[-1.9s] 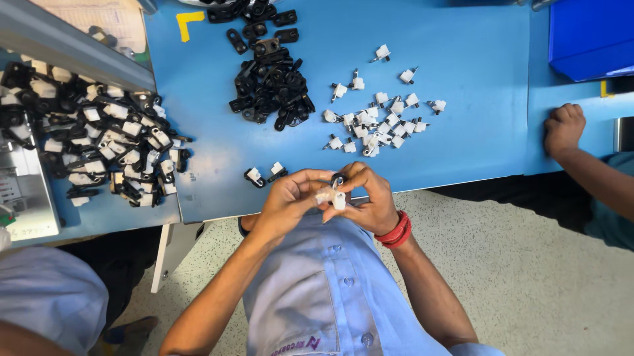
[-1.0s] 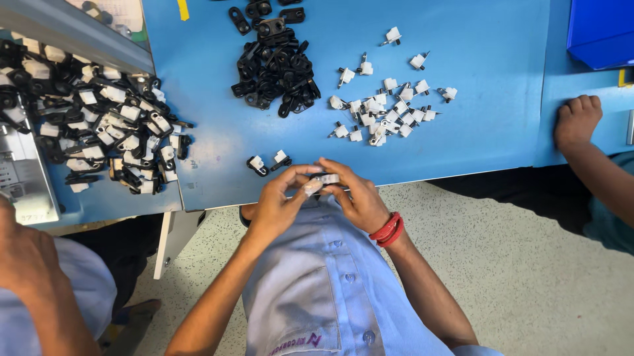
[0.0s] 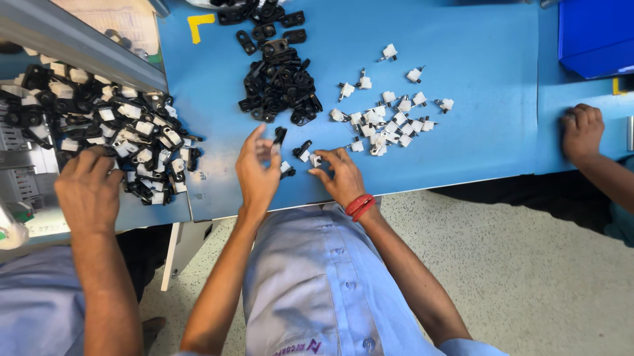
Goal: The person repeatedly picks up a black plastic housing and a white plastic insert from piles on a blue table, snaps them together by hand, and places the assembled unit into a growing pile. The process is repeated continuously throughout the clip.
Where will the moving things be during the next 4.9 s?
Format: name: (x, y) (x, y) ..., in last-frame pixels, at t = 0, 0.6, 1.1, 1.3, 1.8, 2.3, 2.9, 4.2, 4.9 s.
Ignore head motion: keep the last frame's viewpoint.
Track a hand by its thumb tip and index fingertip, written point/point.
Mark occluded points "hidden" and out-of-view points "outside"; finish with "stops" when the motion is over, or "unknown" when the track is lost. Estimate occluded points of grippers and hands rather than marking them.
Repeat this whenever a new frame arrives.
black plastic housing: (279, 135) (247, 154) (269, 163) (292, 164) (305, 189) (317, 180) (340, 189) (335, 223) (346, 178)
white plastic insert: (316, 159) (290, 152) (314, 162) (301, 156) (315, 181) (326, 180) (342, 196) (339, 239) (347, 192)
left hand: (276, 150)/(263, 127) (247, 161)/(249, 155) (269, 175)/(259, 156) (289, 176)/(283, 157) (295, 185)/(305, 181) (311, 192)/(311, 180) (316, 200)/(322, 194) (306, 223)/(324, 212) (330, 177)/(337, 178)
right hand: (313, 170)/(319, 153) (292, 153)/(291, 147) (307, 170)/(311, 149) (305, 168)/(303, 146) (320, 185)/(313, 170) (329, 187)/(326, 166) (333, 209)/(358, 194) (333, 254)/(342, 228) (336, 204)/(348, 180)

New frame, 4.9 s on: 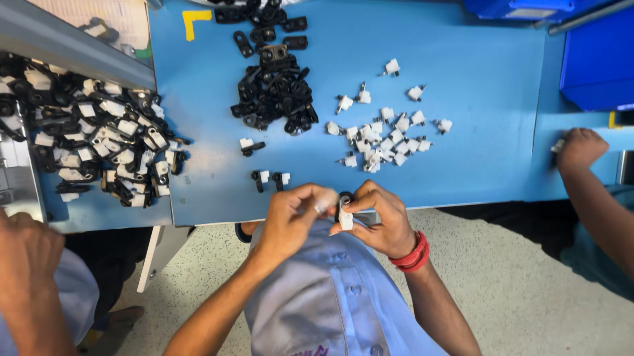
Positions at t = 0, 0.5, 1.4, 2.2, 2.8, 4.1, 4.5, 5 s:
black housing with white insert: (261, 179) (261, 179) (261, 179) (206, 170) (159, 161) hidden hidden hidden
black housing with white insert: (281, 180) (279, 186) (276, 197) (280, 186) (183, 165) hidden hidden hidden
black plastic housing: (345, 202) (334, 180) (267, 155) (280, 167) (158, 151) hidden hidden hidden
white plastic insert: (346, 220) (340, 193) (262, 160) (269, 169) (156, 145) hidden hidden hidden
white plastic insert: (333, 128) (333, 128) (333, 128) (333, 128) (333, 128) (316, 119) (310, 142) (330, 108)
left hand: (328, 198)/(335, 199) (320, 154)/(324, 167) (261, 159)/(258, 145) (295, 210)/(290, 166) (194, 151)/(166, 142) (259, 103)/(229, 80) (262, 126)/(253, 107) (287, 147)/(272, 126)
right hand: (332, 229)/(348, 206) (329, 205)/(342, 179) (283, 184)/(278, 152) (296, 198)/(299, 153) (330, 180)/(330, 164) (308, 120)/(310, 109) (306, 143)/(307, 129) (327, 112)/(329, 99)

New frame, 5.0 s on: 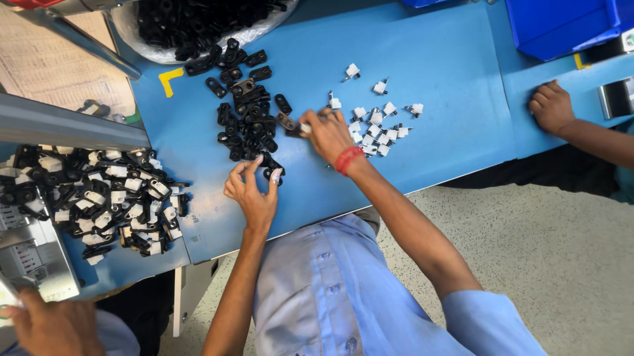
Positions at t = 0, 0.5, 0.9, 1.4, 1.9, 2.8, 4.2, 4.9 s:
black plastic housing: (273, 175) (270, 189) (267, 201) (264, 204) (285, 234) (274, 222) (290, 225) (302, 218)
white plastic insert: (305, 129) (296, 136) (289, 142) (269, 205) (303, 221) (301, 221) (322, 228) (325, 226)
left hand: (279, 173)/(261, 158) (306, 161)/(315, 151) (230, 150)/(229, 136) (254, 205)/(244, 184) (285, 216)/(295, 219) (293, 221)/(294, 203) (303, 215)/(306, 220) (300, 214)/(307, 203)
right hand: (307, 132)/(304, 121) (319, 167)/(317, 162) (282, 149)/(286, 134) (267, 223)/(263, 196) (310, 223)/(301, 211) (303, 226)/(300, 210) (319, 242)/(320, 216) (318, 245)/(325, 215)

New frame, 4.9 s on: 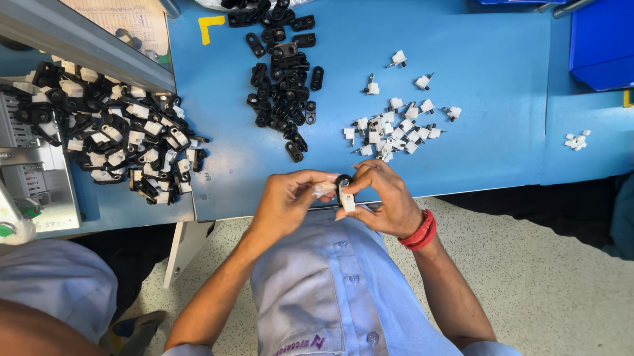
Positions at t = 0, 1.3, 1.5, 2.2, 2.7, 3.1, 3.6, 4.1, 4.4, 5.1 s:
black plastic housing: (343, 186) (200, 102) hidden hidden hidden hidden hidden hidden hidden hidden
white plastic insert: (348, 202) (208, 92) hidden hidden hidden hidden hidden hidden hidden hidden
black plastic housing: hidden hidden hidden (292, 142) (333, 185) (323, 216) (336, 208) (330, 214) (338, 207) (352, 197)
white plastic insert: (350, 133) (350, 133) (350, 133) (334, 143) (336, 175) (334, 214) (334, 198) (337, 207) (338, 199) (357, 203)
left hand: (322, 186)/(331, 177) (204, 103)/(206, 78) (316, 93)/(317, 75) (294, 151)/(291, 128) (323, 189)/(324, 168) (316, 209)/(324, 205) (315, 208)/(317, 195) (324, 198)/(322, 200) (329, 207)/(322, 195) (347, 202)/(354, 206)
right hand: (338, 219)/(351, 190) (386, 305)/(346, 287) (372, 290)/(341, 264) (326, 149)/(329, 134) (336, 180)/(335, 164) (340, 214)/(328, 206) (338, 205)/(330, 186) (348, 206)/(330, 195) (347, 200)/(332, 182) (342, 211)/(356, 193)

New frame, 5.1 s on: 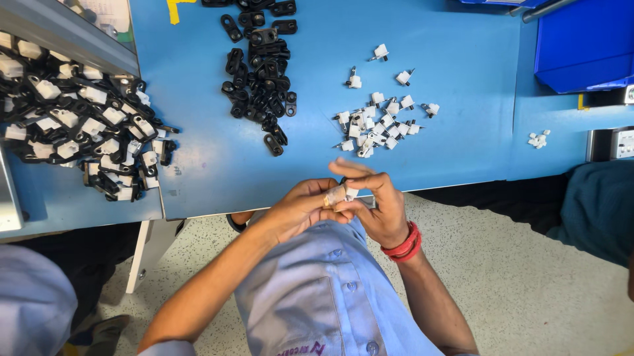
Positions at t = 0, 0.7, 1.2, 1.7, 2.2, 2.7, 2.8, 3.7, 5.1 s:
black plastic housing: (345, 185) (354, 179) (332, 197) (342, 182) (348, 168) hidden hidden hidden hidden
white plastic insert: (352, 192) (372, 185) (342, 206) (346, 201) (358, 184) hidden hidden hidden hidden
black plastic housing: hidden hidden hidden hidden hidden (279, 126) (279, 126) (307, 168) (315, 189)
white plastic insert: (365, 151) (365, 151) (365, 151) (365, 151) (365, 151) (365, 151) (372, 143) (321, 176) (341, 201)
left hand: (339, 190)/(346, 194) (338, 175)/(344, 178) (329, 181)/(331, 180) (328, 184)/(336, 173) (332, 180)/(339, 158) (124, 109)/(92, 83) (132, 119)/(93, 84) (303, 184)/(303, 156) (306, 195)/(309, 195)
right hand: (336, 200)/(352, 182) (356, 186)/(374, 178) (325, 221)/(340, 193) (331, 220)/(349, 189) (338, 195)/(359, 167) (366, 152)/(381, 133) (359, 145)/(375, 129) (315, 176)/(317, 160) (321, 205)/(330, 193)

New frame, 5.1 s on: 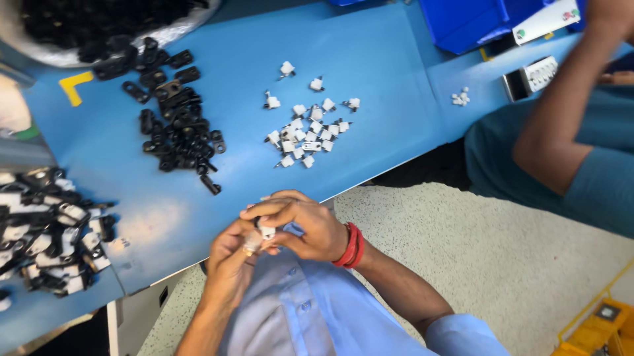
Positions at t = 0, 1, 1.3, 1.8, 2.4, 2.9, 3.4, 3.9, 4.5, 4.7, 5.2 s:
black plastic housing: (260, 222) (267, 212) (275, 217) (284, 200) (37, 210) hidden hidden hidden hidden hidden hidden
white plastic insert: (266, 229) (279, 224) (280, 234) (287, 219) (27, 205) hidden hidden hidden hidden hidden hidden
black plastic housing: (210, 184) (210, 184) (210, 184) (210, 184) (210, 184) (209, 190) (264, 221) (272, 262) (273, 233) hidden hidden
white plastic insert: (308, 161) (308, 161) (308, 161) (308, 161) (308, 161) (294, 178) (268, 206) (280, 243) (263, 238) (267, 238) (273, 239)
left hand: (257, 231)/(262, 230) (256, 215)/(260, 211) (258, 215)/(268, 207) (274, 217)/(276, 192) (74, 219)/(46, 206) (213, 202)/(218, 184) (255, 215)/(261, 202) (278, 241)/(271, 232) (255, 233)/(259, 209) (255, 221)/(254, 205) (250, 220)/(252, 211)
right hand: (265, 237)/(267, 223) (271, 243)/(279, 212) (274, 253)/(282, 220) (279, 239)/(293, 205) (298, 179)/(301, 161) (298, 177)/(296, 170) (281, 201)/(269, 189) (289, 235)/(277, 229) (262, 250)/(258, 232) (243, 252)/(238, 232) (268, 241)/(261, 233)

